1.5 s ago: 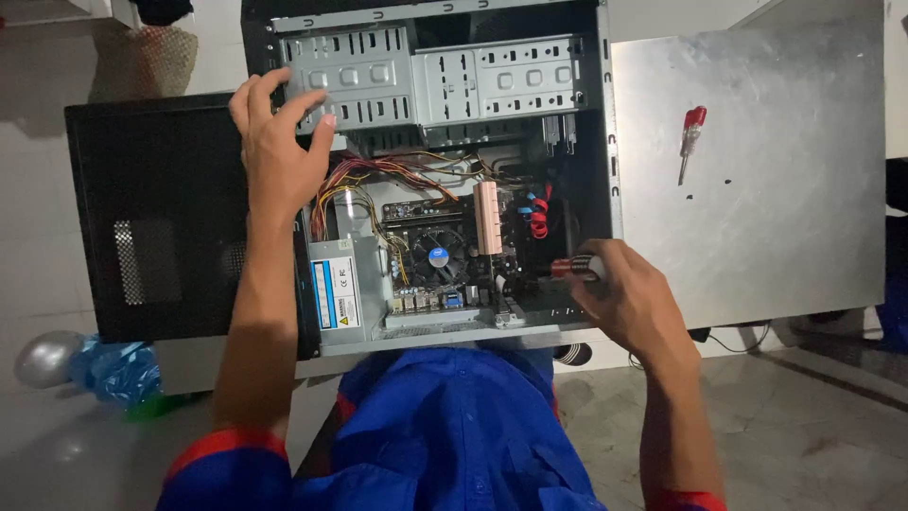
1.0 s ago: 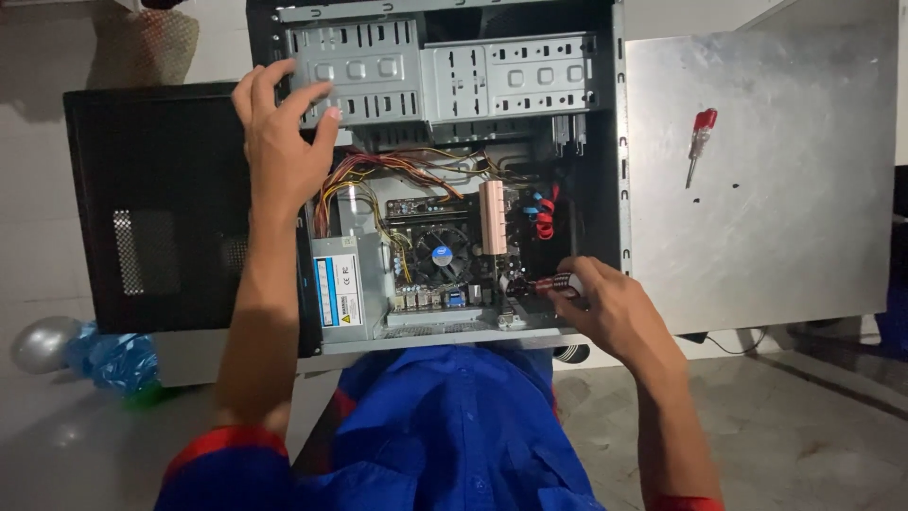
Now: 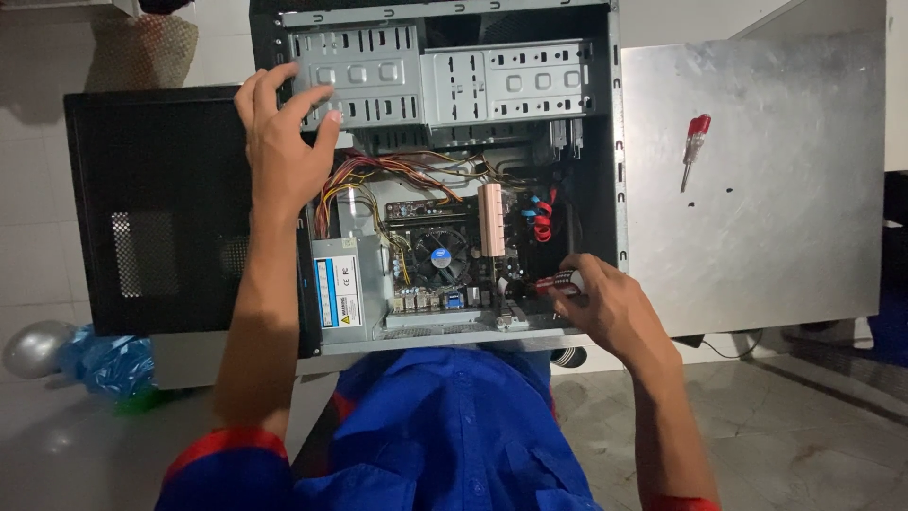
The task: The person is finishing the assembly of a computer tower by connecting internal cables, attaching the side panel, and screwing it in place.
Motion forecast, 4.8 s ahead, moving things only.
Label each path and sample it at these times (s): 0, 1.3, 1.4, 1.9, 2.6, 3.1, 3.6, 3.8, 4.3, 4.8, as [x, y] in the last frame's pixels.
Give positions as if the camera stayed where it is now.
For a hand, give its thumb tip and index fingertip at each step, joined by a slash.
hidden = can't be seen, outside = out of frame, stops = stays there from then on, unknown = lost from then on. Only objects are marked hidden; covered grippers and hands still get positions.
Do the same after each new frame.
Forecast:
large red and white multi-bit screwdriver: [546, 284] [530, 295] stops
right hand: [556, 299]/[563, 273] [537, 319]/[551, 304] [542, 316]/[560, 308] [533, 312]/[556, 304] [534, 320]/[542, 323] [534, 321]/[529, 297] [525, 322]/[530, 293] [524, 323]/[536, 298] [531, 323]/[539, 295] [528, 316]/[537, 292]

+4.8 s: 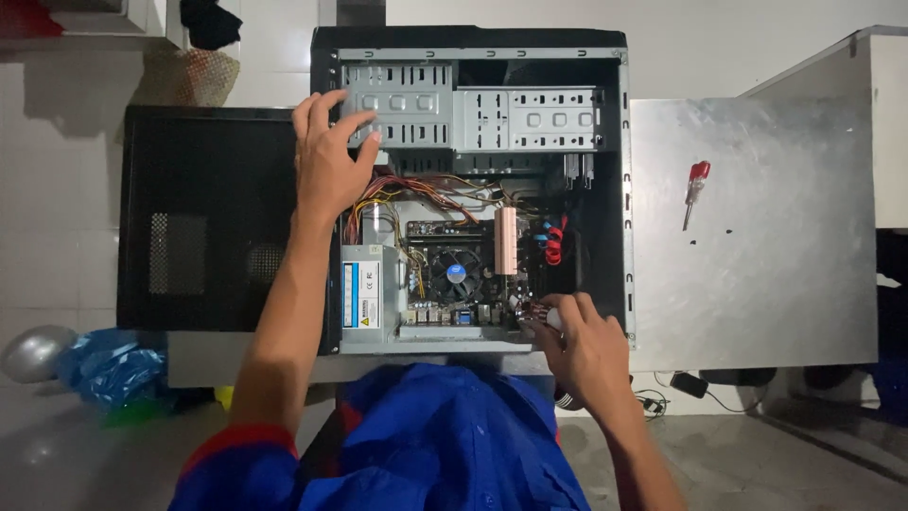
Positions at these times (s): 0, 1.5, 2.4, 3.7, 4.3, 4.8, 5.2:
large red and white multi-bit screwdriver: [536, 312] [504, 299] [431, 288] [389, 300] [379, 305] stops
right hand: [538, 328]/[547, 305] [511, 324]/[522, 286] [430, 301]/[434, 273] [392, 322]/[386, 300] [382, 312]/[395, 305] [392, 322]/[374, 308] [382, 298]/[382, 294]

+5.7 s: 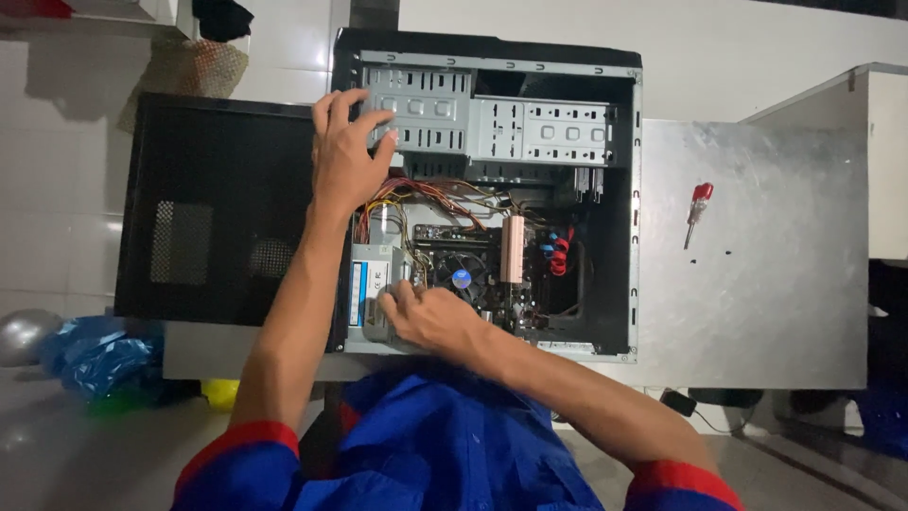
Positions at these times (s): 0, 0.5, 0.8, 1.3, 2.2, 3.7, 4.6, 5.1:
large red and white multi-bit screwdriver: [383, 311] [386, 306] [386, 305] [400, 306] [368, 112] stops
right hand: [408, 305]/[392, 300] [421, 302]/[398, 297] [403, 299]/[397, 293] [403, 324]/[397, 296] [488, 268]/[475, 259] [462, 299]/[453, 263] [431, 236]/[440, 241] [427, 232]/[434, 239]

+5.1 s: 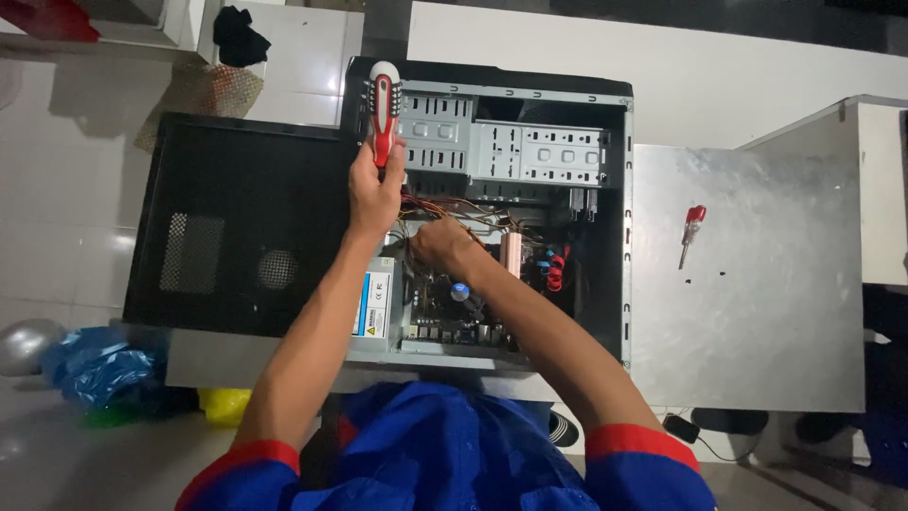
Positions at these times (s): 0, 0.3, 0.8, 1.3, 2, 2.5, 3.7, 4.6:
right hand: [430, 248]/[437, 255] [430, 248]/[437, 254] [469, 246]/[475, 240] [488, 257]/[493, 265] [488, 259]/[489, 269] [486, 257]/[493, 266] [490, 315]/[487, 312] [484, 319]/[488, 322]

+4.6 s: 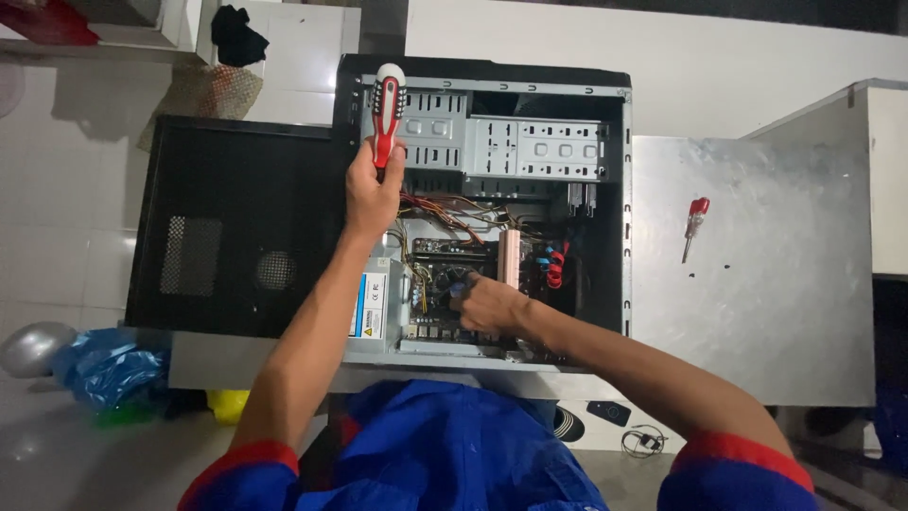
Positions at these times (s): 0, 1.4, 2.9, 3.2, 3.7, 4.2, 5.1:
right hand: [480, 316]/[484, 319] [428, 317]/[437, 319] [439, 310]/[439, 315] [437, 313]/[443, 316] [431, 305]/[439, 309] stops

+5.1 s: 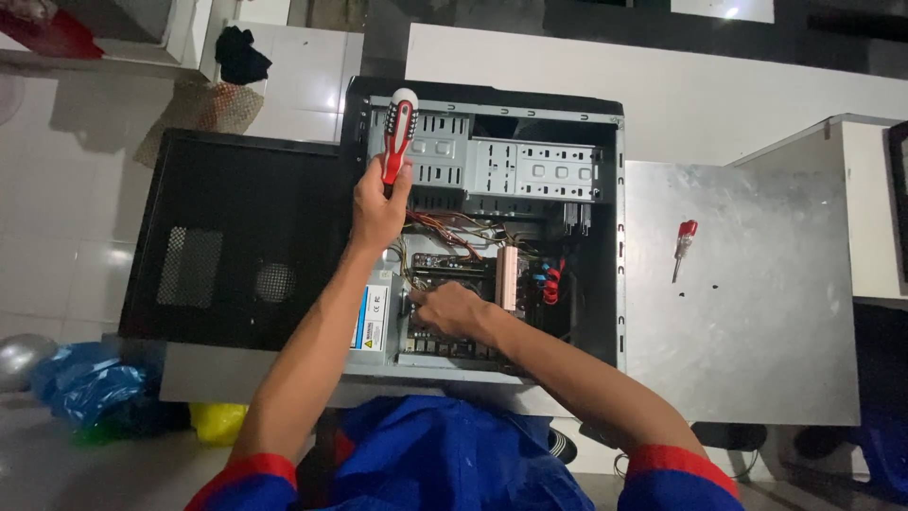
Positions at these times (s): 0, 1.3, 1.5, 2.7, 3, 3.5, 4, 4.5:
large red and white multi-bit screwdriver: [394, 153] [485, 206] [541, 250] [630, 283] [599, 270] [567, 259] stops
left hand: [406, 167]/[409, 169] [481, 232]/[480, 207] [524, 263]/[537, 238] [560, 331]/[548, 301] [589, 353]/[565, 297] [569, 362]/[572, 323] [568, 361]/[543, 356] [567, 357]/[538, 357]
right hand: [428, 317]/[439, 323] [550, 253]/[568, 192] [563, 265]/[591, 222] [632, 284]/[667, 276] [592, 275]/[622, 254] [562, 270]/[572, 244] [568, 263]/[580, 239] [570, 264]/[578, 242]

